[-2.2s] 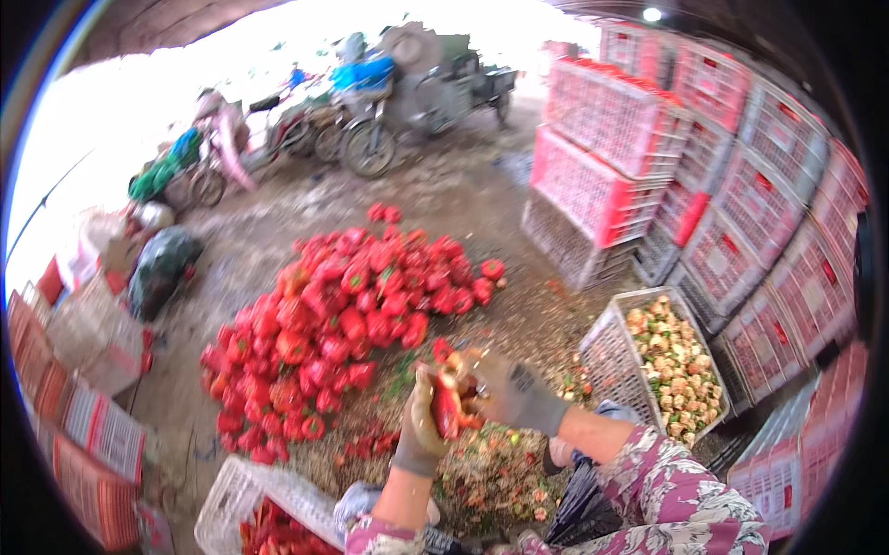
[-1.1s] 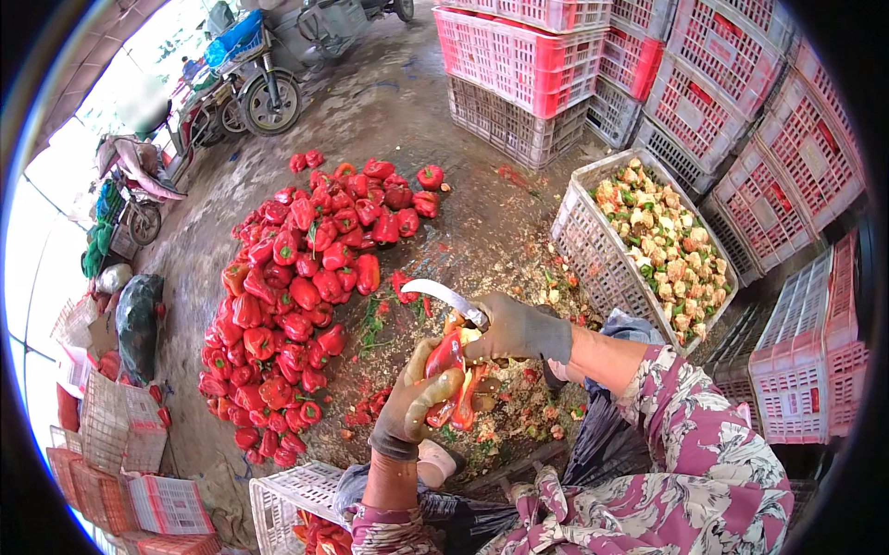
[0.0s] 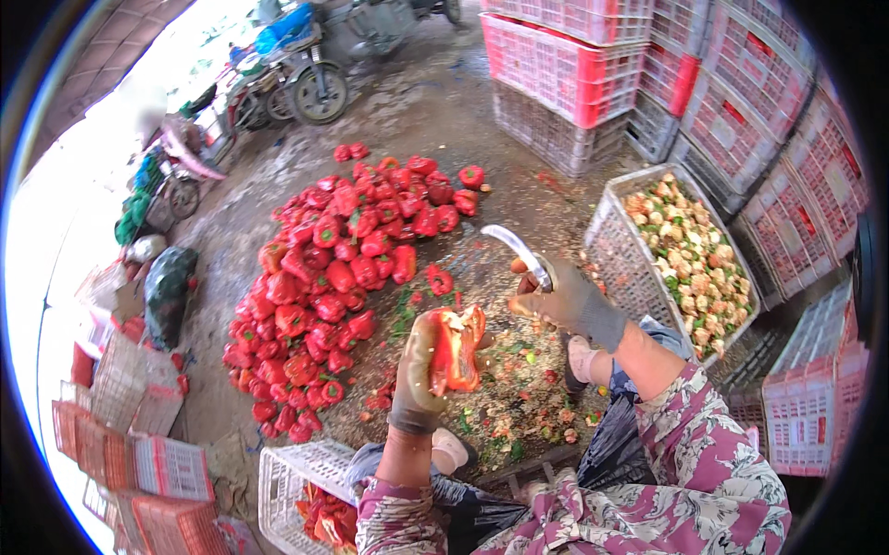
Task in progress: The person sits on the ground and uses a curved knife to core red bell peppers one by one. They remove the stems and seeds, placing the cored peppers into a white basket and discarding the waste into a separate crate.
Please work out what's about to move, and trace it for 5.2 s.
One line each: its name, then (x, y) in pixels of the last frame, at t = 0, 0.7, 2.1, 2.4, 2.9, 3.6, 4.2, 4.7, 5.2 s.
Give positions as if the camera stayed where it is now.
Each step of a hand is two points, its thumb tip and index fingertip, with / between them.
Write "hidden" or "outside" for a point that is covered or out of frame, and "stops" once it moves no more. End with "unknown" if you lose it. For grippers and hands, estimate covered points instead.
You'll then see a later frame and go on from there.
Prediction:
curved knife: (520, 250) (516, 257) (469, 311) (493, 308) (489, 328) (467, 310) (478, 289) (475, 319) (437, 250)
large red bell pepper: hidden hidden (425, 332) (461, 329) (401, 296) (467, 331) (466, 336) (429, 328) (388, 334)
left hand: (419, 327)/(453, 317) (314, 370)/(295, 359) (454, 367)/(400, 313) (492, 361)/(438, 307) (432, 319)/(377, 292) (483, 338)/(453, 313) (470, 348)/(455, 318) (417, 315)/(418, 303) (337, 331)/(378, 316)
right hand: (516, 297)/(523, 278) (516, 294)/(508, 276) (480, 350)/(476, 343) (505, 345)/(505, 338) (502, 361)/(504, 355) (478, 355)/(469, 298) (492, 339)/(471, 305) (479, 349)/(464, 314) (420, 305)/(417, 298)

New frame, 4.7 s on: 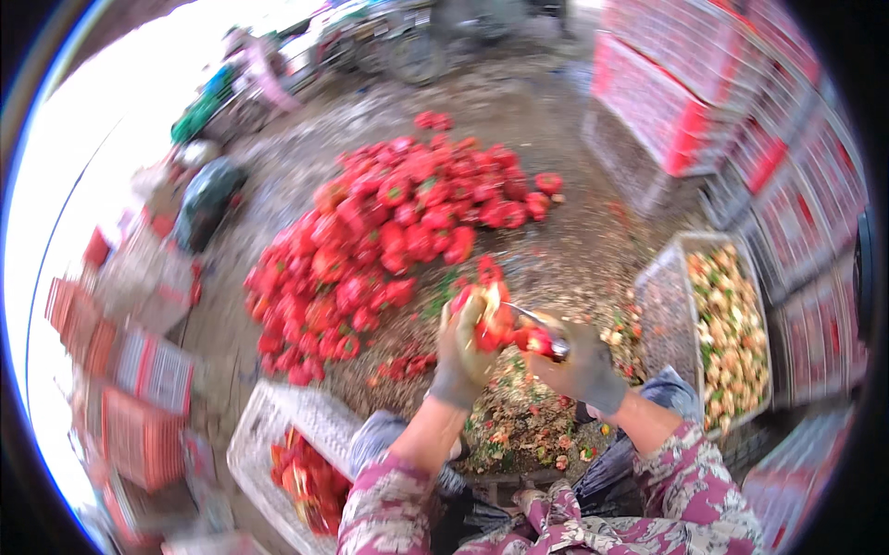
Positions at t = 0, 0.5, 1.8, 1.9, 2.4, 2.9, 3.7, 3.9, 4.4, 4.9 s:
curved knife: (539, 325) (537, 246) (529, 303) (529, 298) (539, 301) (605, 265) (610, 263) (611, 254) (619, 282) (572, 291)
large red bell pepper: (489, 319) (448, 312) (514, 335) (514, 334) (517, 369) (497, 347) hidden hidden hidden hidden
dark red bell pepper: (399, 293) (399, 293) (399, 293) (399, 293) (399, 293) (399, 293) (399, 293) (399, 293) (408, 289) (453, 272)
pale pepper core with green stem: hidden hidden (525, 342) (525, 339) (532, 353) (591, 305) hidden hidden hidden hidden
left hand: (481, 302)/(485, 291) (396, 293)/(443, 291) (502, 311)/(506, 308) (500, 312)/(506, 305) (503, 313)/(508, 313) (476, 298)/(477, 292) (282, 418)/(273, 418) (320, 348)/(310, 342) (410, 282)/(391, 288) (454, 274)/(438, 264)
right hand: (532, 355)/(530, 317) (502, 294)/(497, 286) (514, 357)/(518, 327) (514, 356)/(516, 322) (529, 371)/(517, 361) (573, 328)/(577, 292) (612, 302)/(613, 295) (608, 298)/(607, 291) (601, 319)/(603, 312) (564, 328)/(570, 333)

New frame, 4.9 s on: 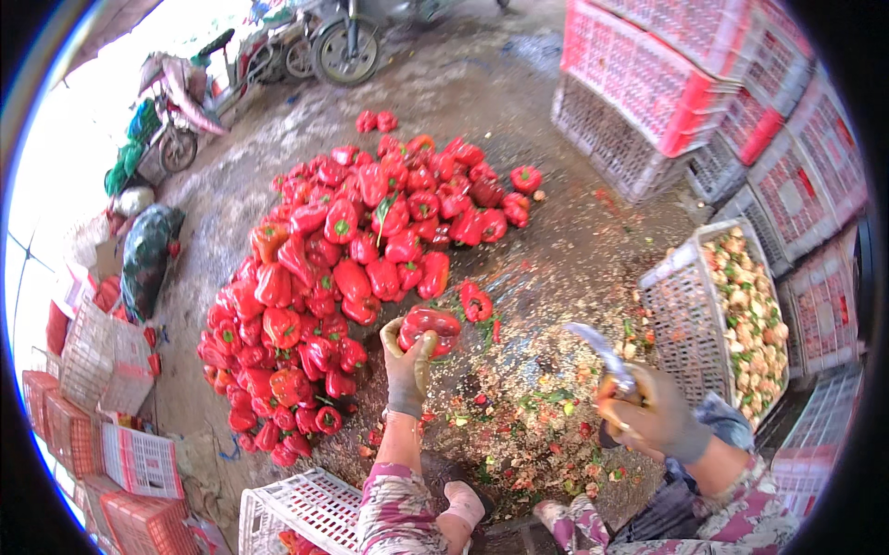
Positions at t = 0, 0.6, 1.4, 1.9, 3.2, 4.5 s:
curved knife: (606, 355) (571, 405) (588, 386) (595, 408) (610, 396) (567, 378)
dark red bell pepper: (431, 330) (598, 466) (581, 470) (631, 507) (462, 465) (612, 499)
left hand: (432, 335)/(408, 322) (553, 437)/(512, 409) (538, 439)/(502, 411) (591, 484)/(563, 441) (383, 424)/(453, 388) (584, 486)/(570, 423)
right hand: (604, 408)/(610, 409) (584, 451)/(591, 436) (590, 444)/(585, 396) (603, 482)/(585, 436) (551, 495)/(541, 445) (580, 452)/(568, 412)

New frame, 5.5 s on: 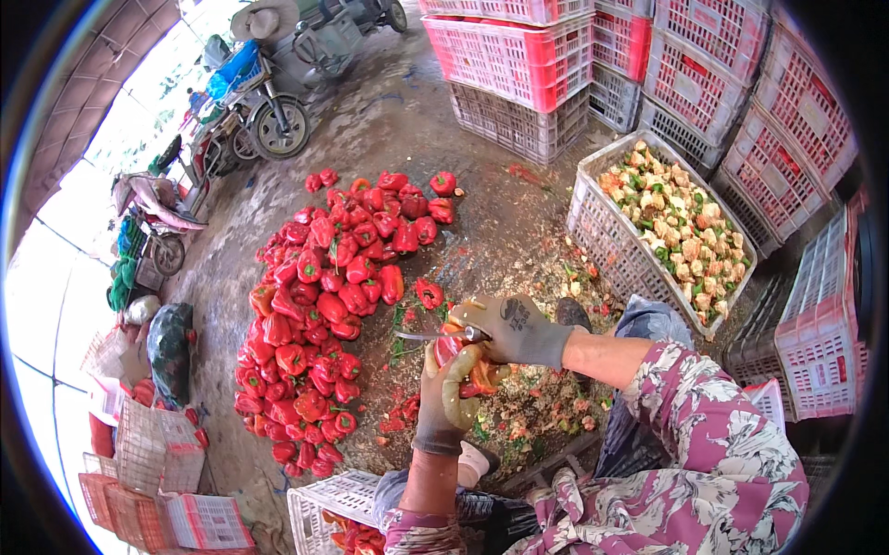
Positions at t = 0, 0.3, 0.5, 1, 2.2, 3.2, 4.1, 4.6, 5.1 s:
curved knife: (439, 336) (557, 229) (633, 193) (497, 223) (509, 264) (551, 259) (457, 315) (468, 296) (477, 256)
dark red bell pepper: (467, 366) (458, 367) (466, 364) (315, 506) hidden hidden hidden hidden hidden
wrinkled red bell pepper: hidden hidden hidden hidden (367, 367) (390, 344) (425, 310) (410, 321) (448, 331)
round red bell pepper with green stem: hidden hidden hidden hidden (389, 351) (408, 317) stops
pale pepper core: (532, 251) (549, 226) (625, 183) hidden hidden hidden hidden hidden hidden
left hand: (481, 362)/(466, 335) (407, 350)/(458, 333) (420, 345)/(464, 334) (320, 498)/(308, 492) (358, 378)/(354, 373) (395, 346)/(379, 345) (443, 320)/(398, 301) (398, 329)/(397, 307) (424, 342)/(443, 322)
right hand: (470, 351)/(455, 315) (532, 248)/(540, 209) (611, 197)/(625, 174) (503, 267)/(508, 266) (504, 310)/(506, 311) (535, 313)/(533, 312) (471, 349)/(473, 327) (476, 344)/(473, 309) (480, 310)/(477, 304)

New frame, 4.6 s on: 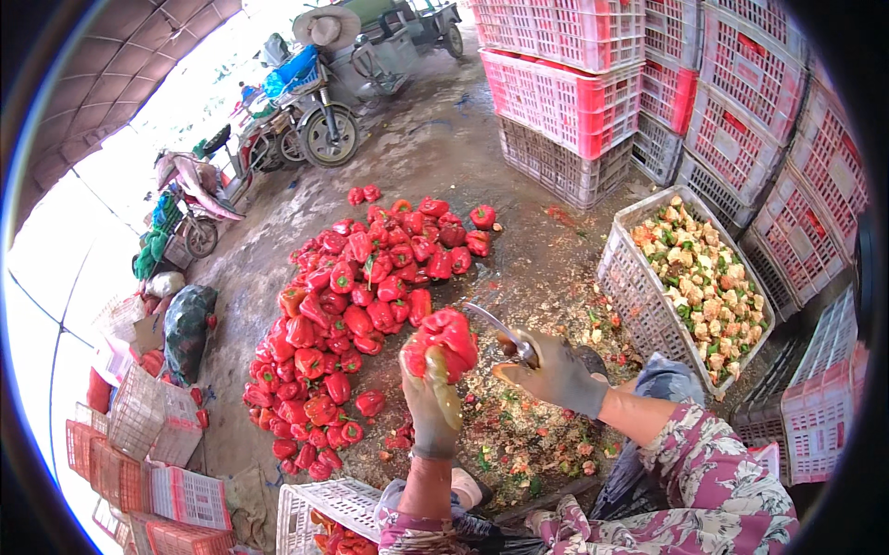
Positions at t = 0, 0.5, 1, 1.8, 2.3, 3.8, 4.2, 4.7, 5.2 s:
curved knife: (500, 329) (515, 292) (471, 357) (469, 363) (470, 349) (467, 359) (511, 333) (515, 343) (578, 309)
wrinkled red bell pepper: (443, 344) (478, 360) (471, 361) (485, 359) (484, 356) (494, 353) (436, 351) (340, 554) hidden
left hand: (430, 350)/(432, 329) (454, 366)/(473, 350) (461, 367)/(478, 359) (448, 361)/(483, 356) (440, 360)/(476, 349) (455, 365)/(484, 344) (382, 374)/(408, 346) (297, 530)/(270, 515) (417, 372)/(414, 345)
right hand: (501, 375)/(503, 341) (510, 343)/(508, 337) (504, 365)/(500, 333) (499, 402)/(483, 374) (488, 406)/(483, 392) (491, 381)/(492, 361) (525, 366)/(526, 358) (536, 365)/(541, 351) (562, 355)/(557, 355)

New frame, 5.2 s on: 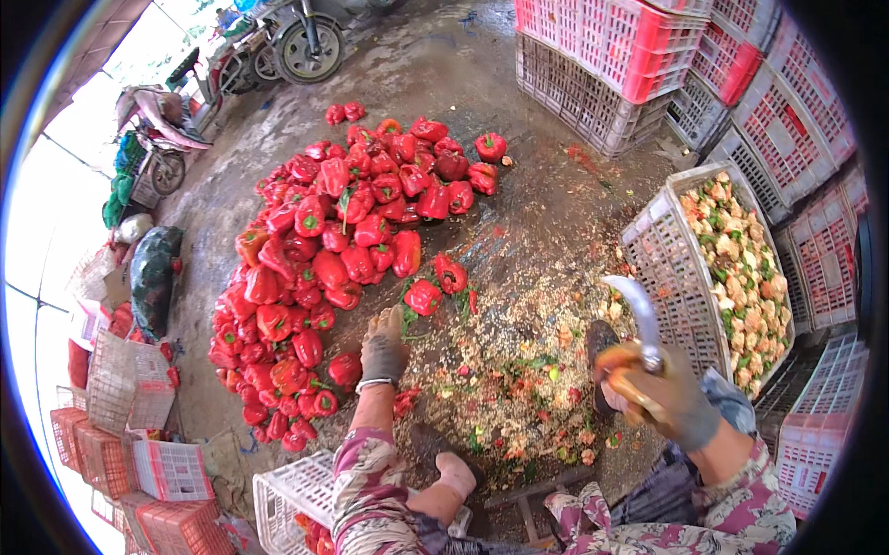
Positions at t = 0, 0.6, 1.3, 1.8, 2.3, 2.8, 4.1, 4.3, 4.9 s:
curved knife: (642, 316) (642, 324) (536, 369) (509, 374) (498, 372) (509, 385) (553, 346) (558, 321) (678, 318)
round red bell pepper with green stem: (422, 297) (438, 317) (487, 378) (478, 397) (474, 407) (477, 407) (541, 446) (535, 430) (386, 378)
left hand: (400, 340)/(397, 307) (453, 333)/(428, 305) (532, 408)/(454, 328) (520, 396)/(426, 353) (512, 409)/(415, 363) (501, 411)/(411, 362) (525, 440)/(511, 392) (509, 426)/(506, 383) (349, 359)/(365, 353)
right hand: (614, 380)/(603, 372) (607, 380)/(597, 374) (545, 412)/(544, 384) (525, 415)/(526, 387) (512, 415)/(519, 379) (521, 420)/(523, 401) (560, 430)/(539, 398) (553, 414)/(538, 383) (568, 382)/(559, 350)

